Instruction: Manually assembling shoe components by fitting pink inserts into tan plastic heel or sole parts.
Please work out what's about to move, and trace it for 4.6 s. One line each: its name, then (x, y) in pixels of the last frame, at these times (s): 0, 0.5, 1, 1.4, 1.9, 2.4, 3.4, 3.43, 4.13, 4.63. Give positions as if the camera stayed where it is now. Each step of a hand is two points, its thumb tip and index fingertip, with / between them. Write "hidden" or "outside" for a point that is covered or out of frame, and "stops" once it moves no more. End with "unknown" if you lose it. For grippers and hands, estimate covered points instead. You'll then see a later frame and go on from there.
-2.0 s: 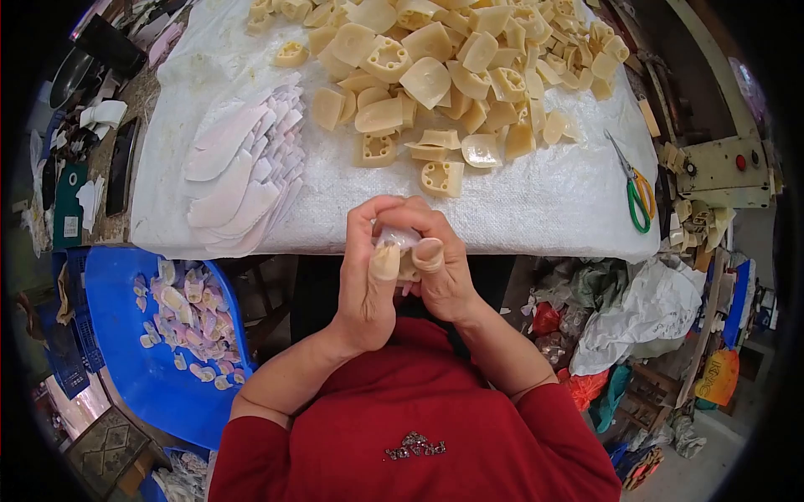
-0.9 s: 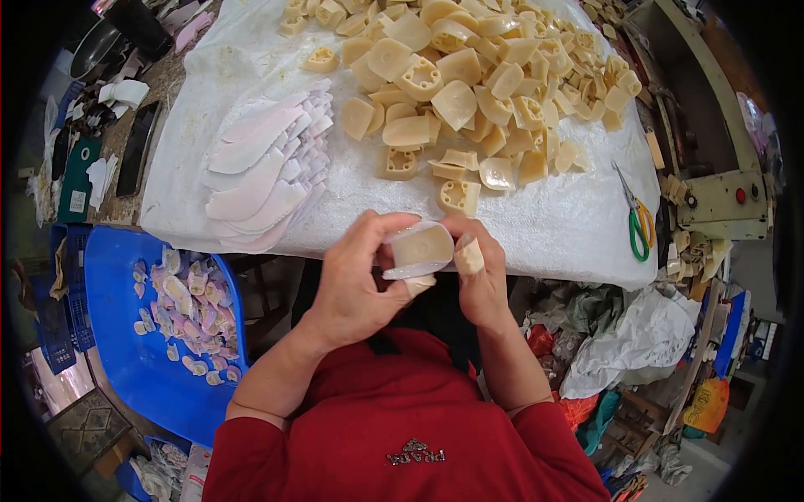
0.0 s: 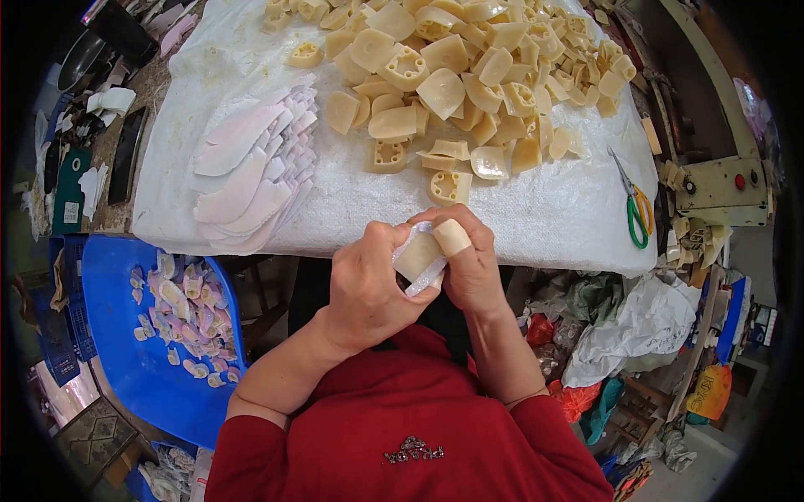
tan heel wrapped in pale pink glitter fabric: (418, 256) (405, 250) (201, 274) hidden hidden hidden hidden hidden hidden hidden
tan plastic heel block: (490, 163) (490, 163) (490, 163) (490, 163) (490, 163) (490, 163) (434, 248) (425, 248) (403, 241) (396, 227)
curved pale pink fabric strip: (234, 139) (234, 139) (234, 139) (234, 139) (280, 128) (368, 224) (372, 225) (372, 225) (371, 224) (376, 230)
left hand: (435, 268)/(408, 233) (420, 256)/(389, 227) (221, 272)/(185, 261) (186, 251)/(151, 230) (252, 189)/(221, 110) (364, 218)/(391, 195) (361, 227)/(389, 211) (362, 229)/(390, 213) (362, 241)/(399, 215) (366, 238)/(378, 218)
right hand: (434, 229)/(413, 224) (415, 236)/(396, 215) (369, 155)/(360, 125) (273, 129)/(248, 118) (338, 128)/(318, 116) (467, 208)/(470, 189) (439, 254)/(460, 222) (433, 254)/(452, 226) (413, 240)/(420, 226) (419, 251)/(409, 232)

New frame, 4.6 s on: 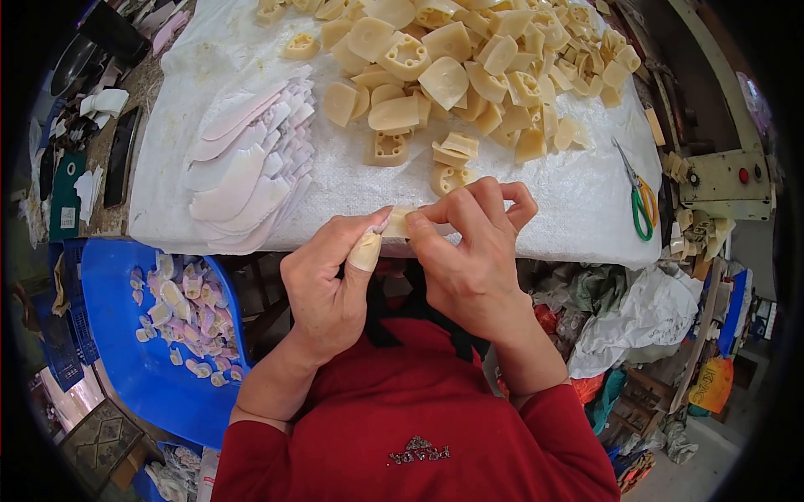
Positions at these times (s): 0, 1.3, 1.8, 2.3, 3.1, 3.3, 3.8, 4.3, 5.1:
tan plastic heel block: (402, 223) (387, 229) (410, 261) (418, 234) (424, 247) (428, 242) (440, 246) (442, 241) (431, 274)
curved pale pink fabric strip: (381, 226) (407, 197) (430, 236) (428, 236) (407, 235) (413, 232) (417, 244) (412, 244) (427, 300)
left hand: (370, 235)/(383, 213) (377, 243)/(379, 239) (404, 271)/(399, 272) (405, 246)/(404, 246) (425, 251)/(412, 241) (427, 241)/(415, 231) (436, 253)/(422, 242) (414, 283)/(423, 225) (425, 276)/(413, 196)
right hand: (425, 248)/(415, 228) (424, 252)/(411, 231) (478, 233)/(450, 221) (446, 236)/(423, 227) (440, 230)/(423, 204) (435, 237)/(430, 223) (438, 242)/(446, 236) (434, 270)/(451, 201) (414, 248)/(402, 251)

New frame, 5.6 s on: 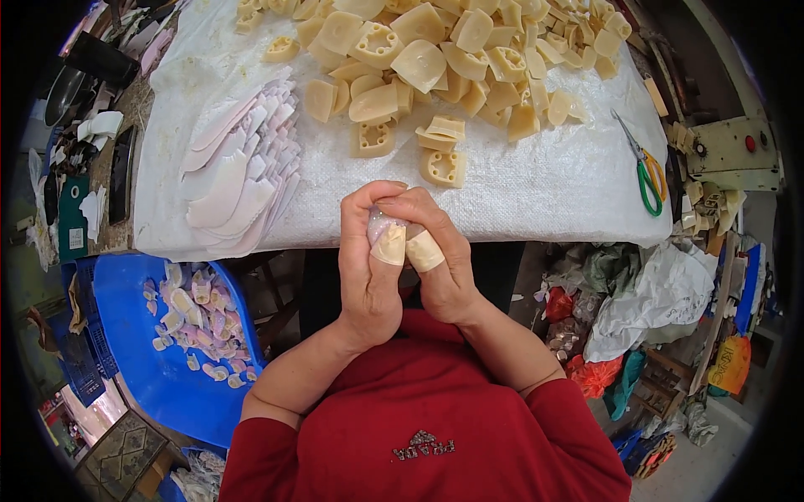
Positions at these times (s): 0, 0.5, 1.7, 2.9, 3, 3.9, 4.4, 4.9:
tan plastic heel block: (393, 235) (386, 218) (412, 237) (197, 282) (183, 290) hidden hidden hidden
curved pale pink fabric strip: (379, 226) (383, 210) (423, 257) (206, 297) (186, 278) hidden hidden hidden
tan plastic heel block: (442, 168) (442, 168) (442, 168) (442, 168) (442, 168) (442, 168) (452, 176) (486, 176)
curved pink fabric strip: (221, 122) (221, 122) (221, 122) (221, 122) (221, 122) (274, 56) (370, 171) (424, 153)
left hand: (391, 231)/(379, 176) (387, 262)/(363, 159) (434, 240)/(399, 210) (224, 279)/(184, 270) (202, 282)/(168, 275) (229, 188)/(211, 152) (344, 183)/(389, 168) (406, 161)/(435, 138)
right hand: (412, 235)/(383, 199) (393, 230)/(405, 196) (421, 205)/(403, 206) (312, 171)/(302, 138) (300, 158)/(290, 125) (335, 89)/(320, 70) (445, 195)/(451, 170) (496, 188)/(495, 164)

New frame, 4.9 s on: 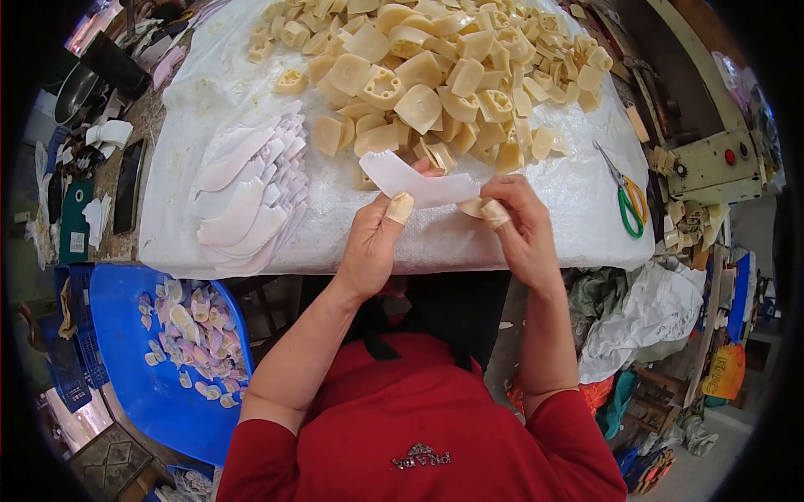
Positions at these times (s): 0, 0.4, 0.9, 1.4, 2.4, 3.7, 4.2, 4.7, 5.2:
tan plastic heel block: (474, 207) (475, 218) (411, 254) (405, 262) (400, 237) (377, 255) (412, 260) (416, 279) (400, 254)
curved pink fabric strip: (418, 187) (375, 207) (365, 232) (367, 242) (382, 244) (400, 222) (417, 251) (432, 290) (380, 244)
stacked pair of tan plastic heel blocks: (435, 156) (432, 181) stops
left hand: (402, 194)/(428, 172) (363, 217)/(384, 189) (362, 232)/(393, 211) (366, 262)/(391, 238) (382, 257)/(384, 234) (371, 268)/(364, 267) (400, 280)/(400, 278) (399, 285)/(387, 284) (392, 250)/(381, 230)
right hand: (482, 218)/(482, 196) (476, 222)/(477, 198) (407, 264)/(422, 232) (405, 264)/(415, 249) (407, 249)/(407, 234) (430, 264)/(419, 250) (441, 250)/(416, 245) (424, 266)/(412, 237) (432, 234)/(414, 210)

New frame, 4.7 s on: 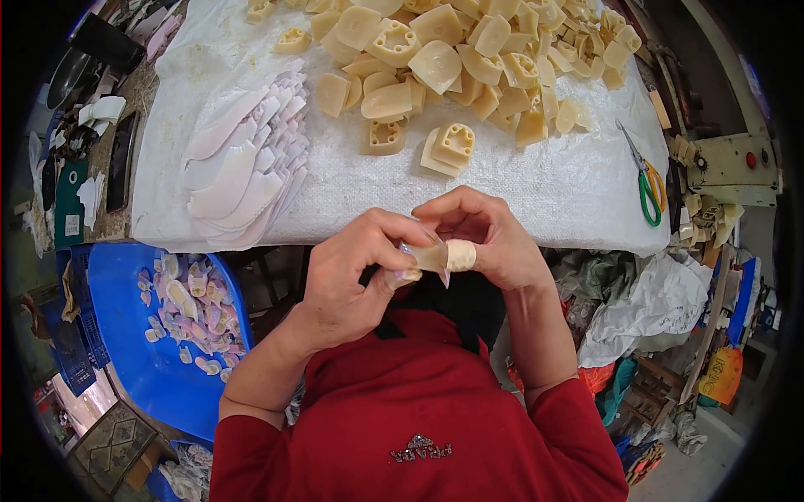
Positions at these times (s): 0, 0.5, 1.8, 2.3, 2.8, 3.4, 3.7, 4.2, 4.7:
tan plastic heel block: (427, 256) (409, 228) (413, 247) (427, 267) (405, 233) (420, 229) (421, 254) (432, 277) (416, 276)
curved pink fabric strip: (443, 270) (387, 217) (398, 234) (433, 290) (393, 225) (434, 222) (412, 271) (435, 301) (426, 298)
left hand: (408, 262)/(394, 261) (401, 224)/(389, 200) (411, 247)/(415, 191) (418, 264)/(417, 198) (402, 237)/(397, 185) (451, 279)/(395, 180) (401, 269)/(419, 222) (442, 286)/(420, 253) (430, 277)/(396, 259)
right hand: (437, 243)/(423, 210) (447, 207)/(427, 179) (411, 276)/(413, 215) (413, 233)/(401, 247) (424, 247)/(394, 211) (428, 240)/(422, 209) (443, 218)/(429, 220) (463, 246)/(434, 242) (447, 255)/(413, 241)

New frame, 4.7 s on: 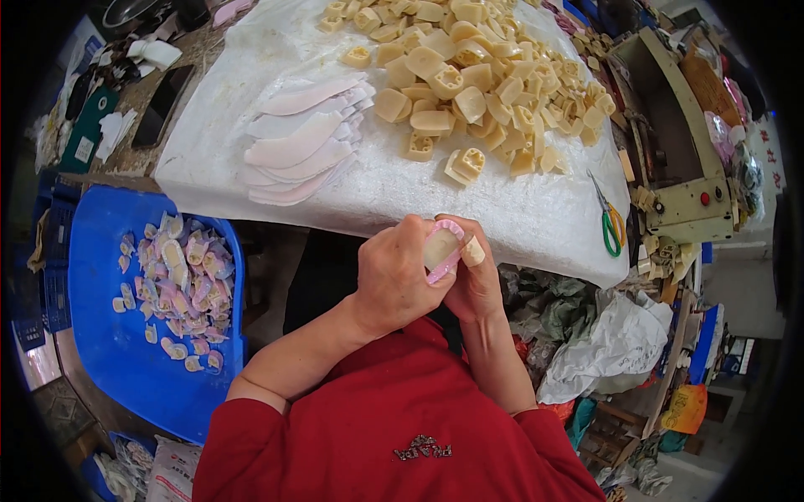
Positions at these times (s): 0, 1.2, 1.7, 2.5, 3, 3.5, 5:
curved pink fabric strip: (305, 97) (305, 97) (327, 87) (433, 112) (403, 166) (375, 219) (394, 235)
left hand: (447, 255)/(430, 230) (268, 190)/(257, 158) (310, 187)/(309, 148) (330, 166)/(315, 121) (412, 244)/(420, 222) (368, 219)/(395, 201) (385, 235)/(409, 225)
right hand: (466, 234)/(440, 223) (354, 106)/(331, 95) (360, 68)/(359, 76) (482, 115)/(470, 118) (451, 204)/(452, 197) (458, 197)/(463, 174) (468, 172)/(472, 151)

